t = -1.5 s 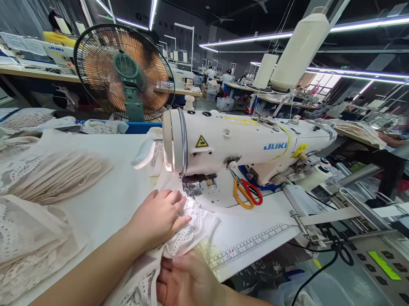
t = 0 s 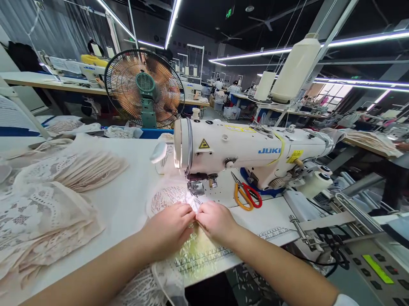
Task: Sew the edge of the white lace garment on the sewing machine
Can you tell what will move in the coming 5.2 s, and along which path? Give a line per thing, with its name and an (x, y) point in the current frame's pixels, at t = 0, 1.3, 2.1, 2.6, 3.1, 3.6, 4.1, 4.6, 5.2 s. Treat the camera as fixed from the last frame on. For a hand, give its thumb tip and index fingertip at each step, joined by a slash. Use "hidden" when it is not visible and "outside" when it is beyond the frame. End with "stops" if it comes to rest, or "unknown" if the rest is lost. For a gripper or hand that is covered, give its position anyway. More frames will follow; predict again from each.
white lace garment: (163, 212) (149, 225) (156, 194) (160, 223) (172, 223) (174, 222) (174, 216) (176, 210) (175, 201)
left hand: (189, 223)/(193, 223) (177, 192)/(187, 194) (157, 220)/(167, 222) (182, 189)/(177, 197) (179, 195)/(182, 197) (183, 193)/(183, 196) (175, 187)/(182, 186) (165, 226)/(163, 193) (165, 203)/(167, 177)
right hand: (197, 219)/(200, 223) (200, 219)/(197, 218) (204, 213)/(199, 215) (166, 264)/(164, 237) (190, 231)/(194, 242) (192, 226)/(191, 233) (190, 217)/(189, 211) (196, 225)/(194, 219) (197, 218)/(191, 200)

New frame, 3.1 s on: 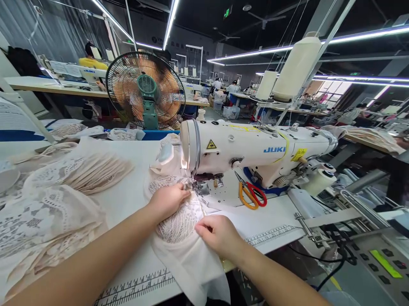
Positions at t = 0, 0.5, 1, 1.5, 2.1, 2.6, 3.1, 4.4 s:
white lace garment: (179, 223) (181, 221) (180, 216) (182, 209) (181, 201) (181, 198) (185, 194) (178, 183)
left hand: (185, 195)/(187, 197) (188, 193)/(188, 196) (180, 187)/(187, 186) (172, 226)/(169, 193) (171, 203)/(172, 177) (169, 191)/(167, 176) (173, 176)/(169, 172) (188, 213)/(197, 215)
right hand: (198, 230)/(202, 241) (200, 225)/(199, 232) (197, 217)/(195, 211) (203, 224)/(201, 219) (204, 217)/(196, 199) (205, 220)/(204, 215) (222, 238)/(217, 238) (214, 220)/(208, 218)

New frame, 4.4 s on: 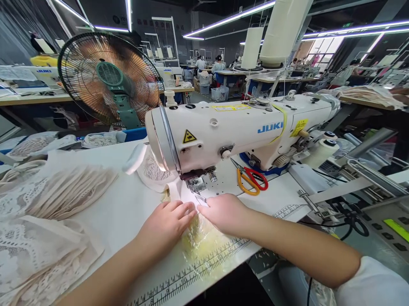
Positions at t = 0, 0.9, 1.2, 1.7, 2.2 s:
white lace garment: (167, 185) (160, 178) (157, 175) (143, 166) (145, 150)
left hand: (184, 217)/(195, 215) (179, 198)/(188, 193) (177, 195)/(185, 192) (168, 176)/(163, 179) (154, 183)/(153, 177)
right hand: (214, 217)/(208, 215) (215, 220)/(208, 218) (214, 221)/(206, 217) (215, 222)/(203, 217) (205, 219)/(198, 218)

